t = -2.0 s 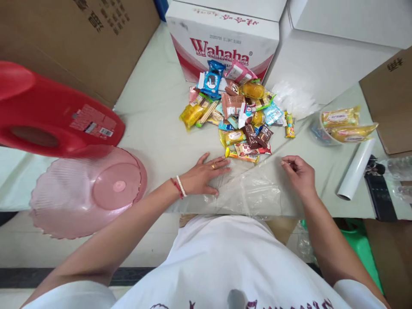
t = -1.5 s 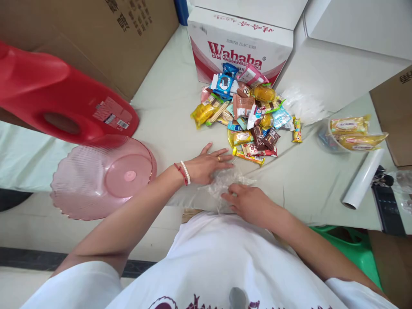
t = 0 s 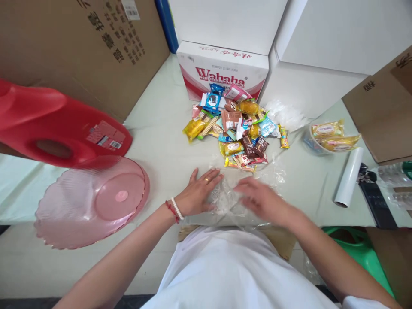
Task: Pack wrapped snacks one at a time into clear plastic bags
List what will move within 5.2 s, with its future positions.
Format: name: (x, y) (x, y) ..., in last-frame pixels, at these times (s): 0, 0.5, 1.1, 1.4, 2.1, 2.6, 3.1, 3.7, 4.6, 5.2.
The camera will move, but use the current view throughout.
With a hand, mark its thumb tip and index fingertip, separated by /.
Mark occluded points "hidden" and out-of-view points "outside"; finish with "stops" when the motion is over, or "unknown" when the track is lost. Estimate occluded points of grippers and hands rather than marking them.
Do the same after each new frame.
clear plastic bag: (245, 191) (252, 196) (248, 195) (248, 195) (248, 195) (248, 195) (248, 195) (236, 202) (241, 182) (239, 183)
dark brown snack packets: (254, 147) (254, 147) (254, 147) (250, 139) (249, 190) (235, 192) (242, 187) (239, 188) (239, 188) (238, 184)
left hand: (210, 202)/(223, 176) (229, 184)/(233, 176) (230, 196)/(234, 177) (231, 194)/(235, 177) (227, 186)/(228, 172) (220, 186)/(217, 168) (219, 185)/(217, 167) (209, 192)/(221, 184) (210, 179)/(208, 172) (222, 185)/(236, 180)
right hand: (247, 197)/(236, 188) (223, 226)/(214, 219) (268, 152)/(261, 144) (248, 143)/(253, 142) (257, 195)/(246, 174) (241, 203)/(236, 187) (246, 195)/(242, 184) (251, 216)/(245, 199) (260, 167)/(257, 167) (240, 173)/(239, 175)

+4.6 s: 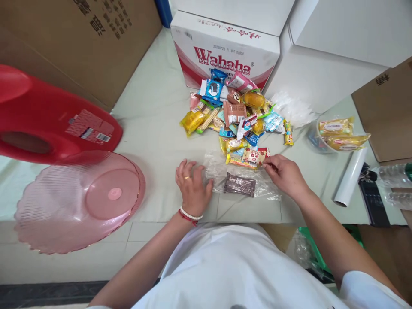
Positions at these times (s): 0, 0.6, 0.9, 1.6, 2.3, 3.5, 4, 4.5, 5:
clear plastic bag: (243, 180) (240, 181) (243, 184) (238, 183) (247, 182) (271, 167) (336, 134) (333, 131) (333, 130)
dark brown snack packets: (240, 185) (240, 182) (239, 183) (238, 183) (244, 182) (271, 167) (336, 134) (333, 131) (333, 130)
left hand: (211, 177)/(208, 170) (223, 184)/(237, 179) (217, 186)/(226, 183) (203, 178)/(203, 175) (238, 183)/(239, 185) (219, 194)/(219, 184) unknown
right hand: (263, 166)/(260, 166) (243, 173)/(241, 174) (241, 195)/(234, 193) (239, 199)/(226, 192) (260, 181)/(262, 172) (278, 172)/(283, 161) (350, 128)/(346, 120) (343, 128)/(341, 122) (317, 119)/(313, 120)

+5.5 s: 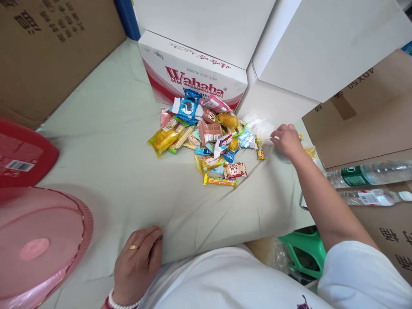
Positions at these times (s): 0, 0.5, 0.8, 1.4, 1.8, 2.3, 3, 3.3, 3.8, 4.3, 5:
clear plastic bag: hidden (231, 187) (228, 197) (218, 200) (220, 197) (222, 203) (225, 203) (216, 206) (229, 194) (229, 199) (235, 194)
left hand: (157, 239)/(165, 234) (214, 207)/(215, 208) (219, 197)/(213, 188) (220, 191)/(213, 199) (224, 202)/(219, 204) (223, 204)/(220, 206) (209, 198)/(205, 202) (209, 199)/(204, 197) (182, 198)/(183, 197) (179, 200)/(179, 191) (215, 195)/(215, 202)
right hand: (272, 137)/(271, 138) (237, 183)/(240, 183) (237, 191)/(238, 191) (226, 211)/(220, 208) (222, 207)/(223, 208) (223, 208)/(223, 211) (247, 194)/(247, 194) (225, 210)/(222, 210) (272, 196)/(269, 197) (261, 200)/(255, 204) (276, 174)/(270, 171)

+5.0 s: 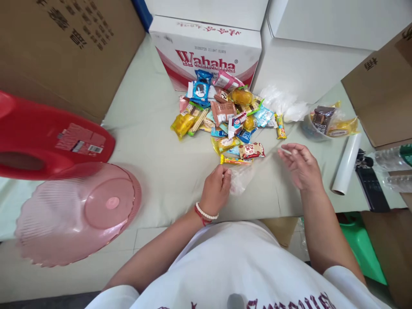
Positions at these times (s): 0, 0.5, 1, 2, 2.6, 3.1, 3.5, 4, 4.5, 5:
clear plastic bag: (248, 172) (245, 166) (235, 170) (240, 182) (236, 182) (233, 182) (249, 189) (247, 185) (245, 191) (245, 191)
white and maroon snack packet: (237, 124) (237, 124) (237, 124) (237, 124) (237, 124) (237, 124) (237, 124) (237, 124) (237, 124) (269, 141)
left hand: (228, 171)/(229, 178) (228, 172)/(228, 179) (222, 171)/(223, 174) (227, 176)/(224, 176) (220, 178)/(214, 182) (192, 178)/(189, 174) (224, 176)/(226, 175) (229, 193)/(232, 176) (226, 217)/(226, 177) (222, 217)/(222, 177)
right hand: (295, 151)/(289, 149) (253, 169)/(250, 168) (240, 176)/(247, 160) (240, 179)/(243, 183) (255, 171)/(255, 176) (270, 182)/(271, 188) (279, 180)/(280, 184) (239, 203)/(233, 187) (241, 131)/(252, 119) (281, 147)/(276, 133)

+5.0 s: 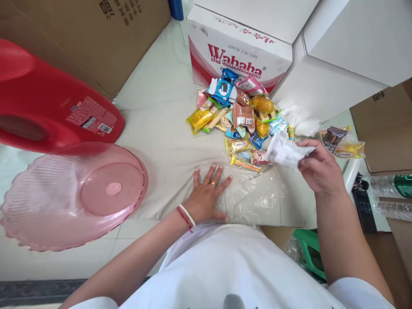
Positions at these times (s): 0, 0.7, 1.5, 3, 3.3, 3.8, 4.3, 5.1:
clear plastic bag: (248, 196) (248, 196) (248, 196) (235, 173) (234, 177) (230, 181) (237, 186) (242, 184)
white and maroon snack packet: (287, 151) (239, 184) (233, 185) (230, 180) (238, 185) (236, 186) (234, 186) (239, 184)
left hand: (226, 218)/(231, 178) (213, 197)/(228, 186) (199, 210)/(219, 192) (223, 197)/(238, 190) (233, 187)/(238, 182) (233, 187)/(237, 184) (219, 178)/(219, 162) (236, 188)/(244, 189)
right hand: (298, 159)/(295, 144) (250, 185)/(230, 184) (239, 195)/(230, 175) (233, 188)/(226, 180) (245, 159)/(243, 151) (243, 183)/(242, 185) (245, 198)/(227, 189) (241, 203)/(228, 198)

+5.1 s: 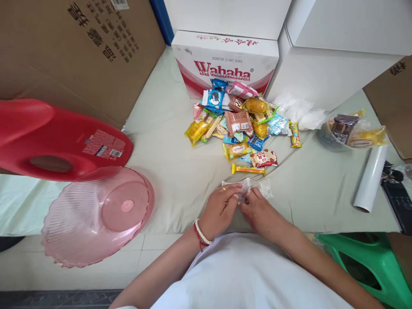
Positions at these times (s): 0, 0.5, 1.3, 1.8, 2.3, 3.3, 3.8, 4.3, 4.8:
clear plastic bag: (245, 190) (245, 190) (289, 173) (329, 144) (366, 116) (366, 116) (361, 115) (348, 122) (348, 122)
white and maroon snack packet: (242, 191) (241, 190) (289, 173) (329, 143) (366, 116) (366, 116) (361, 115) (348, 122) (348, 122)
clear plastic bag: hidden hidden hidden hidden hidden (255, 201) (236, 196) (233, 189) (238, 192)
left hand: (237, 196)/(246, 195) (240, 190)/(229, 176) (228, 202)/(226, 185) (198, 206)/(198, 201) (199, 209)/(202, 204) (251, 193)/(248, 194) (233, 193)/(230, 196) (229, 183)/(225, 190) (233, 190)/(232, 188)
right hand: (246, 210)/(233, 205) (263, 190)/(261, 187) (300, 178)/(300, 168) unknown

